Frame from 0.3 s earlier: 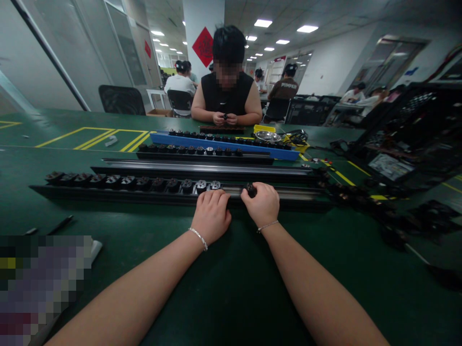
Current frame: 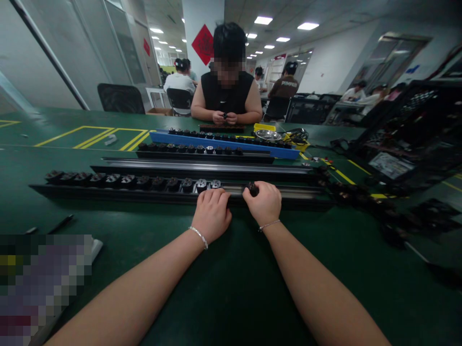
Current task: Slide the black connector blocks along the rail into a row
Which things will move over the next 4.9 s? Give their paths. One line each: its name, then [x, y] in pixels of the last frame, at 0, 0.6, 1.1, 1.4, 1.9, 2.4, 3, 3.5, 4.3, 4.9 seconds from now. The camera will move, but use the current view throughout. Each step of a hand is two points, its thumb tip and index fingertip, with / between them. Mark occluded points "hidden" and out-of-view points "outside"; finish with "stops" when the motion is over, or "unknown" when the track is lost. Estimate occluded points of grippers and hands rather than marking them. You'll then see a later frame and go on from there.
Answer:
black connector block: [253, 188] [258, 190] [258, 189] [259, 189] [262, 190] [265, 190] [267, 190] [270, 190] [272, 190] [274, 191]
right hand: [248, 189]/[252, 188] [253, 190]/[256, 188] [254, 190]/[257, 187] [255, 190]/[259, 187] [257, 190]/[260, 188] [260, 190]/[263, 188] [262, 190]/[265, 188] [265, 190]/[268, 188] [266, 190]/[269, 189] [269, 190]/[271, 189]

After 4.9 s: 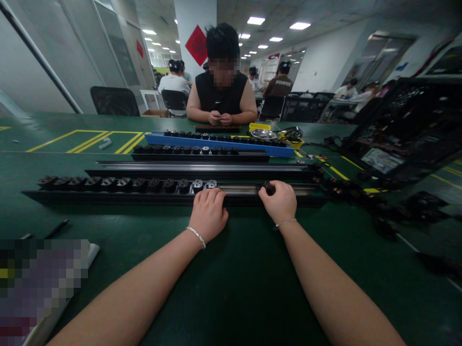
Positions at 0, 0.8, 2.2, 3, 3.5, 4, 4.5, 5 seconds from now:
black connector block: [270, 188] [273, 189] [281, 190] [286, 189] [290, 189] [292, 189] [293, 188] [296, 188]
right hand: [264, 188]/[267, 187] [268, 189]/[270, 186] [276, 189]/[278, 187] [281, 189]/[283, 188] [285, 189]/[287, 187] [287, 189]/[291, 187] [287, 189]/[295, 190] [289, 188]/[295, 191]

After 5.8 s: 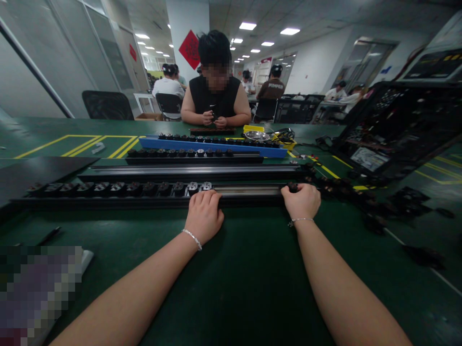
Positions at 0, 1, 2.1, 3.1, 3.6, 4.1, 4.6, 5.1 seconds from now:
black connector block: [293, 187] [300, 188] [307, 187] [316, 189] [321, 189] [327, 190] [351, 196] hidden
right hand: [287, 188]/[293, 189] [293, 188]/[299, 189] [300, 188]/[308, 188] [308, 188]/[315, 189] [313, 188]/[320, 189] [318, 189]/[326, 189] [339, 196]/[352, 197] [339, 206]/[359, 200]

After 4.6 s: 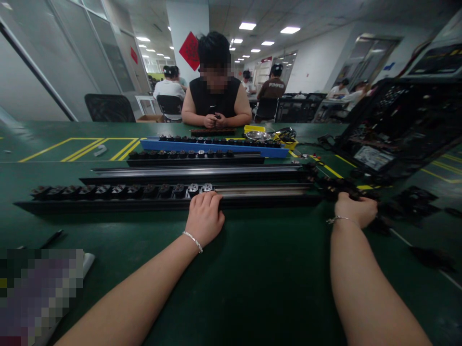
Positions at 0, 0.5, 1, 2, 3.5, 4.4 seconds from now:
black connector block: [207, 188] [207, 188] [207, 188] [213, 191] [221, 189] [225, 189]
right hand: [342, 196]/[356, 197] [342, 206]/[363, 200] [258, 188]/[256, 178] [210, 192]/[214, 189] [219, 192]/[222, 187] [223, 191]/[226, 187]

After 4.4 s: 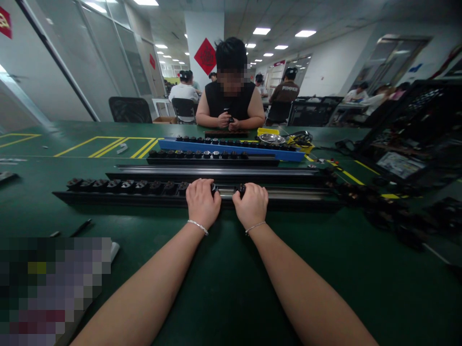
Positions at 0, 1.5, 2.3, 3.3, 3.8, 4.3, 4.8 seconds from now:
black connector block: [241, 190] [248, 192] [254, 191] [260, 192] [263, 192] [266, 192] [268, 192]
left hand: [216, 192]/[213, 182] [234, 211]/[238, 196] stops
right hand: [239, 192]/[242, 188] [245, 193]/[248, 188] [251, 193]/[253, 189] [257, 193]/[260, 189] [260, 193]/[263, 190] [262, 193]/[264, 190] [265, 192]/[267, 190]

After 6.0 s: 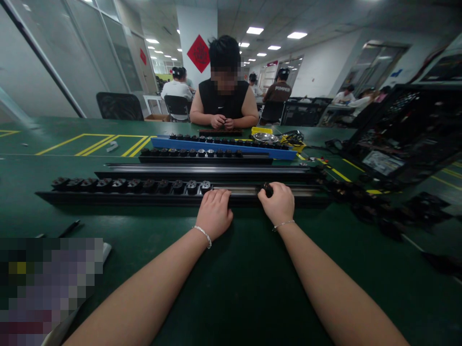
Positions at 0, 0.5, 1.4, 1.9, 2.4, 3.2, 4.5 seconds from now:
black connector block: [268, 189] [270, 190] [276, 191] [277, 191] [280, 190] [283, 190] [287, 191]
right hand: [264, 191]/[266, 188] [266, 191]/[267, 188] [272, 190]/[274, 189] [273, 190]/[276, 189] [276, 190]/[277, 189] [279, 190]/[281, 189] [283, 190]/[285, 189]

